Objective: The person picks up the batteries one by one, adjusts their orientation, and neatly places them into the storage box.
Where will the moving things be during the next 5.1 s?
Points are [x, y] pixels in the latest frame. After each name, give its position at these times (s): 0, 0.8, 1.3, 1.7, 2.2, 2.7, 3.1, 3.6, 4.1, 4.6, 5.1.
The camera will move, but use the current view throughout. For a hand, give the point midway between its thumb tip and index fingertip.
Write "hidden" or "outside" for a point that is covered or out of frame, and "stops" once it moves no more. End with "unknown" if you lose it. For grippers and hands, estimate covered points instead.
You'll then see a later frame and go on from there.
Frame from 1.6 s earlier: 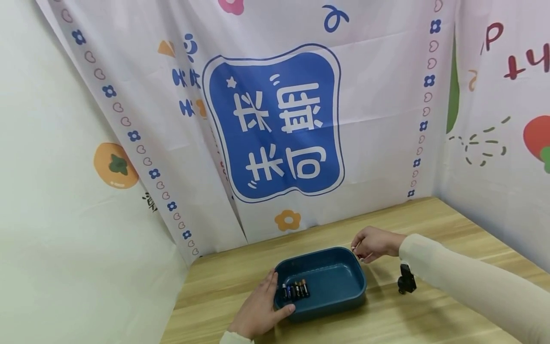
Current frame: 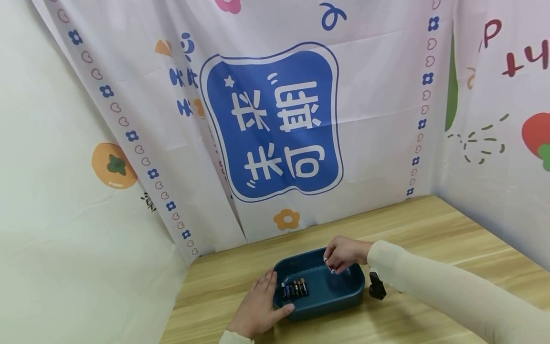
red and black battery: [329, 267] [321, 278] [316, 279] [312, 282] stops
right hand: [317, 262] [310, 274] [305, 274] [302, 278] [301, 278] [299, 280] [298, 279] [298, 281] [298, 280] [301, 275] [308, 268]

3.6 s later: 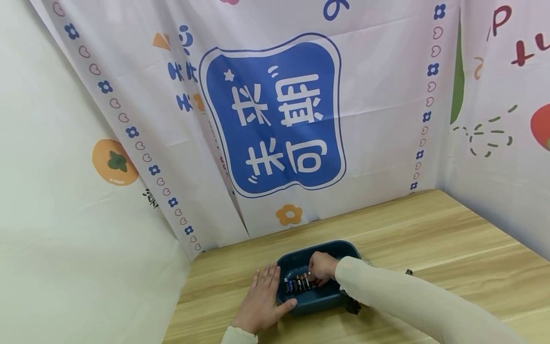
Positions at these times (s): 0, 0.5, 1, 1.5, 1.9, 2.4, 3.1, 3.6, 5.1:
black battery: [409, 272] [409, 272] [409, 272] [409, 272] [409, 272] [409, 272] [409, 272] [409, 272] [404, 284]
right hand: [301, 276] [301, 276] [303, 271] [311, 264] [319, 256] [335, 252] [357, 251] [377, 255] [395, 272]

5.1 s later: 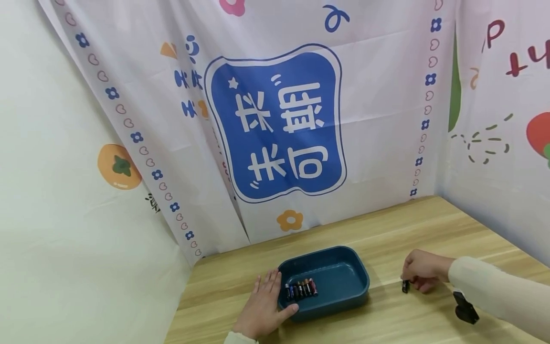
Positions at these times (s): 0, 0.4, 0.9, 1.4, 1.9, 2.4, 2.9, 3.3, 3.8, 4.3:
black battery: [406, 286] [403, 286] [402, 285] [401, 280] [398, 274] [387, 261] [380, 253] [374, 253] [364, 253] [356, 253]
right hand: [396, 277] [386, 279] [386, 277] [387, 273] [385, 268] [376, 257] [369, 249] [363, 249] [352, 247] [344, 249]

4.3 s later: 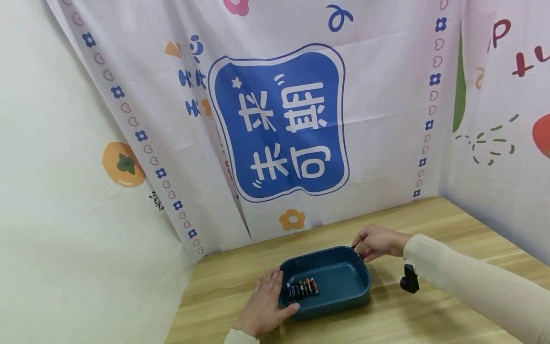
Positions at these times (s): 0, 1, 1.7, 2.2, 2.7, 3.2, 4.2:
black battery: [358, 253] [344, 254] [338, 262] [334, 266] [328, 269] [326, 274] [320, 283]
right hand: [346, 249] [333, 250] [328, 257] [323, 261] [317, 264] [315, 269] [310, 275]

